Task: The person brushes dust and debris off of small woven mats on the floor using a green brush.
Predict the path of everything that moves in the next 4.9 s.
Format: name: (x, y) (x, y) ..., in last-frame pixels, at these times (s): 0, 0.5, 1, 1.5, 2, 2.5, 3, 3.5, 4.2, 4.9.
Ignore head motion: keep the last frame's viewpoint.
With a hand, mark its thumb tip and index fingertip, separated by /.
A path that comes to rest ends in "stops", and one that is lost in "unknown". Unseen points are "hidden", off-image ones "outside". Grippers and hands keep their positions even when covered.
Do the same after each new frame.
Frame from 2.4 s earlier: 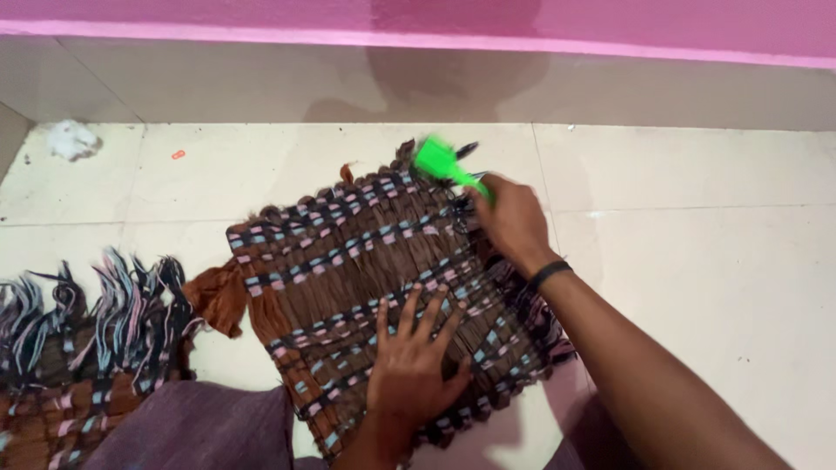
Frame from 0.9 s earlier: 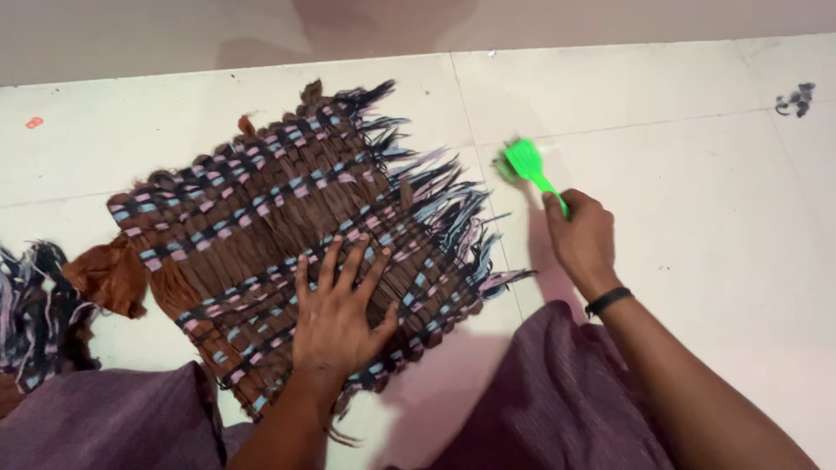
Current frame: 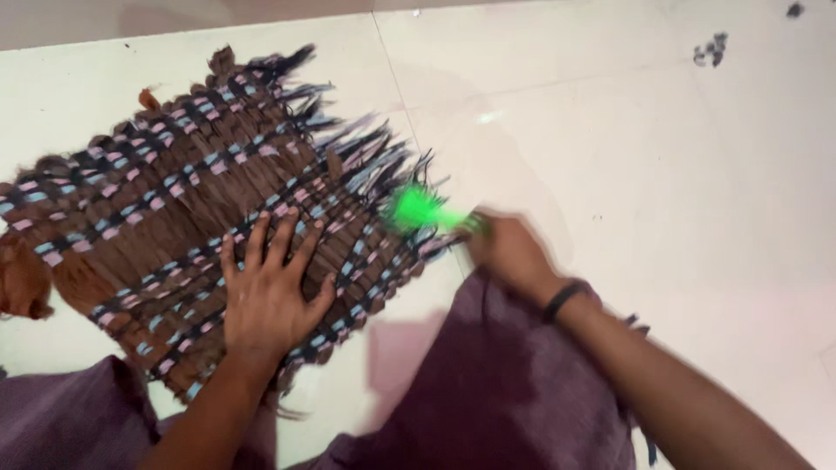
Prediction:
green brush: (431, 213) (487, 197) (507, 209) (484, 228) (481, 223) (511, 208) (540, 192) (577, 177) (430, 208) (324, 344)
left hand: (329, 276)/(315, 222) (330, 271)/(316, 219) (331, 269)/(318, 220) (499, 177)/(492, 147) (524, 116)/(522, 103) (532, 68)/(529, 62) (554, 130)/(554, 117) (597, 65)/(569, 78) (259, 261)/(201, 218) (194, 298)/(210, 242)
right hand: (463, 232)/(466, 226) (518, 227)/(517, 229) (526, 221)/(540, 256) (496, 228)/(511, 275) (499, 225)/(510, 267) (520, 220)/(525, 262) (547, 207)/(542, 245) (572, 199)/(568, 234) (442, 259)/(437, 266) (389, 335)/(385, 313)

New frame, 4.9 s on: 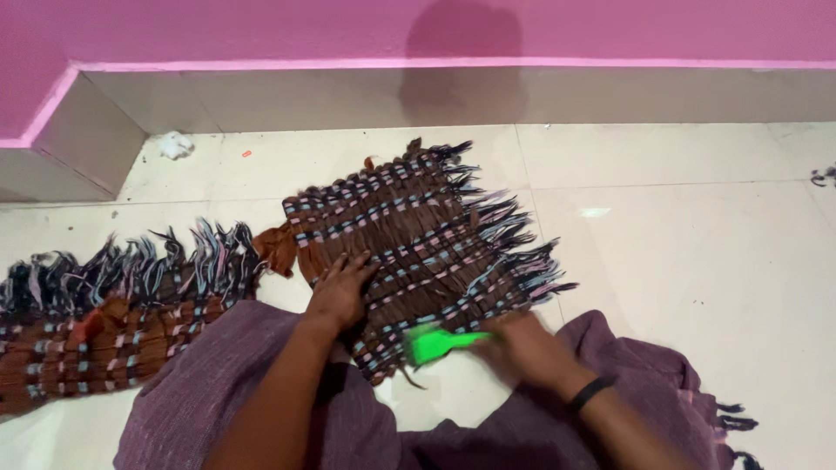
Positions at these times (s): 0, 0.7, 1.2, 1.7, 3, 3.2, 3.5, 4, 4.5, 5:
green brush: (441, 342) (490, 321) (475, 283) (343, 297) (361, 176) (321, 219) (424, 173) (430, 170) (502, 155) (574, 156)
left hand: (357, 298)/(374, 263) (347, 307)/(362, 266) (324, 281)/(335, 255) (383, 398)/(393, 341) (406, 320)/(394, 273) (408, 302)/(397, 270) (404, 302)/(392, 270) (362, 281)/(346, 239) (365, 276)/(352, 236) (394, 297)/(390, 256)
right hand: (490, 343)/(487, 330) (527, 341)/(525, 323) (513, 295)/(507, 283) (380, 291)/(387, 285) (379, 166)/(390, 164) (356, 216)/(365, 211) (451, 167)/(457, 173) (452, 169)/(459, 167) (510, 164)/(521, 165) (581, 170)/(587, 177)

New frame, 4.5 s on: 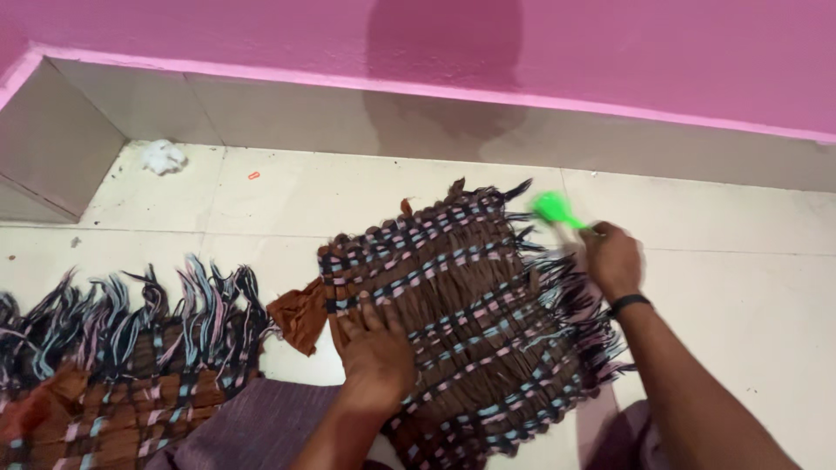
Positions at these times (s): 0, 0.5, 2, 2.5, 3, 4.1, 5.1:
green brush: (560, 214) (629, 218) (826, 355) (509, 360) (621, 318) (468, 359) (516, 338)
left hand: (398, 356)/(379, 300) (436, 388)/(425, 327) (785, 176)/(829, 129) outside/(400, 416) outside/(399, 416) outside/(393, 404) outside/(390, 411)
right hand: (573, 227)/(580, 227) (637, 236)/(641, 242) outside/(835, 415) (543, 403)/(541, 398) (641, 348)/(642, 347) (513, 383)/(511, 366) (552, 392)/(551, 371)

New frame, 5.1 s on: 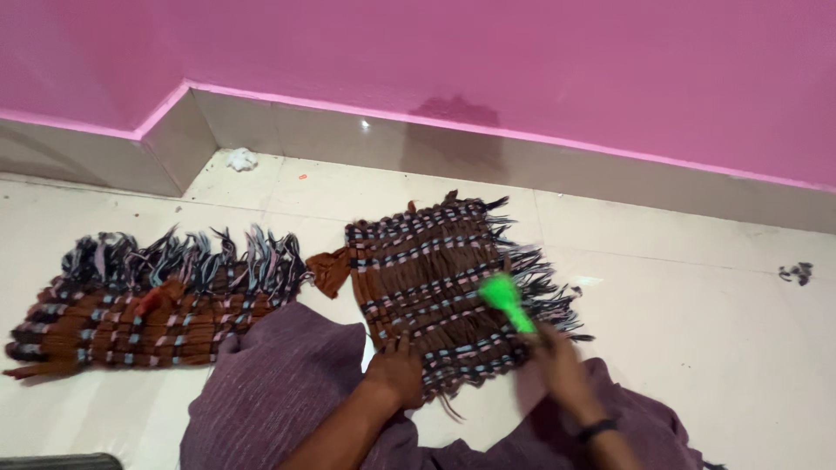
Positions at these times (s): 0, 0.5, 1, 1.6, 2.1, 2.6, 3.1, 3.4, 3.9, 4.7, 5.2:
green brush: (508, 303) (542, 320) (530, 343) (505, 342) (469, 363) (445, 392) (554, 338) (525, 345) (551, 326) (593, 283) (579, 284)
left hand: (417, 394)/(411, 346) (406, 367)/(394, 339) (401, 347)/(393, 331) (398, 331)/(393, 321) (404, 355)/(386, 314) (416, 341)/(420, 324) (414, 351)/(414, 314) (417, 359)/(415, 315) (505, 339)/(496, 295) (495, 333)/(486, 293) (497, 334)/(486, 294)
right hand: (531, 340)/(533, 332) (568, 348)/(568, 335) (564, 364)/(563, 355) (546, 370)/(540, 346) (514, 377)/(505, 362) (477, 404)/(474, 393) (581, 372)/(577, 360) (558, 357)/(557, 352) (579, 346)/(579, 342) (608, 308)/(606, 311) (600, 315)/(592, 316)

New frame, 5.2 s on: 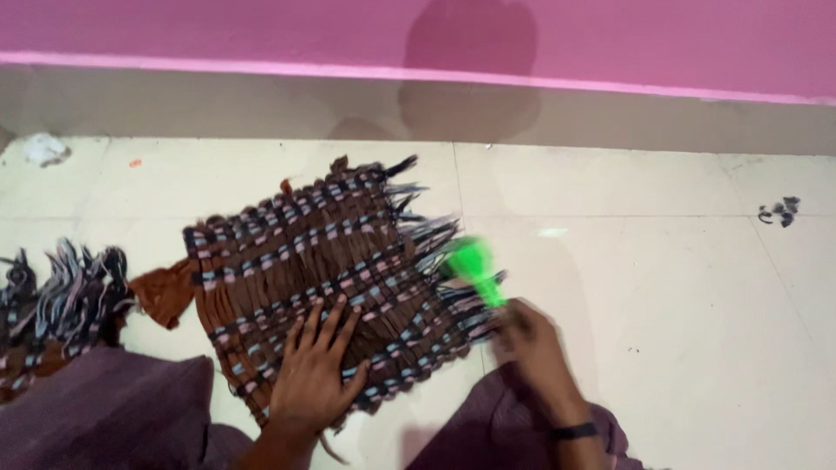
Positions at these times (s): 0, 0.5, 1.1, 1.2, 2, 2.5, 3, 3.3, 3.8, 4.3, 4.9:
green brush: (479, 274) (454, 329) (506, 292) (457, 293) (494, 273) (497, 273) (496, 277) (542, 284) (527, 292) (474, 322) (521, 301)
left hand: (366, 361)/(354, 307) (374, 363)/(362, 309) (369, 363)/(349, 307) (366, 363)/(342, 304) stops
right hand: (504, 315)/(498, 314) (500, 347)/(504, 336) (529, 316)/(531, 320) (480, 324)/(484, 315) (513, 305)/(519, 306) (514, 302)/(518, 306) (524, 322)/(519, 316) (549, 321)/(547, 319) (556, 335)/(549, 320) (526, 364)/(511, 360) (555, 333)/(560, 324)

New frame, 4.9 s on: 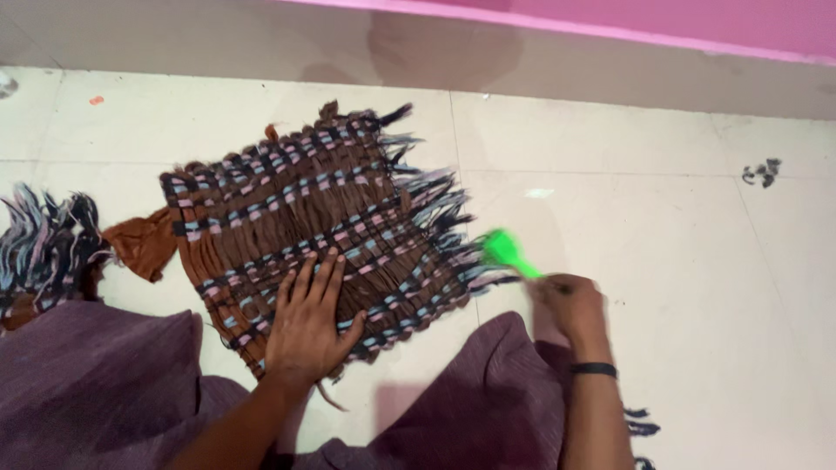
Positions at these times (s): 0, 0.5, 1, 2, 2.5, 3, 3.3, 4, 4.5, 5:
green brush: (512, 257) (572, 236) (593, 231) (578, 215) (588, 205) (367, 252) (500, 203) (432, 179) (338, 124) (426, 135)
left hand: (362, 310)/(334, 255) (391, 266)/(378, 231) (630, 179)/(637, 169) (554, 196)/(526, 198) (537, 214)/(531, 190) (298, 307)/(299, 240) (285, 305)/(283, 242) (297, 307)/(284, 245) (299, 318)/(295, 237) (293, 311)/(287, 233)
right hand: (543, 287)/(548, 279) (572, 253)/(573, 284) (608, 245)/(606, 278) (593, 238)/(578, 262) (584, 235)/(574, 240) (403, 292)/(408, 285) (503, 237)/(509, 237) (448, 210)/(455, 211) (356, 144)/(369, 144) (434, 151)/(445, 159)

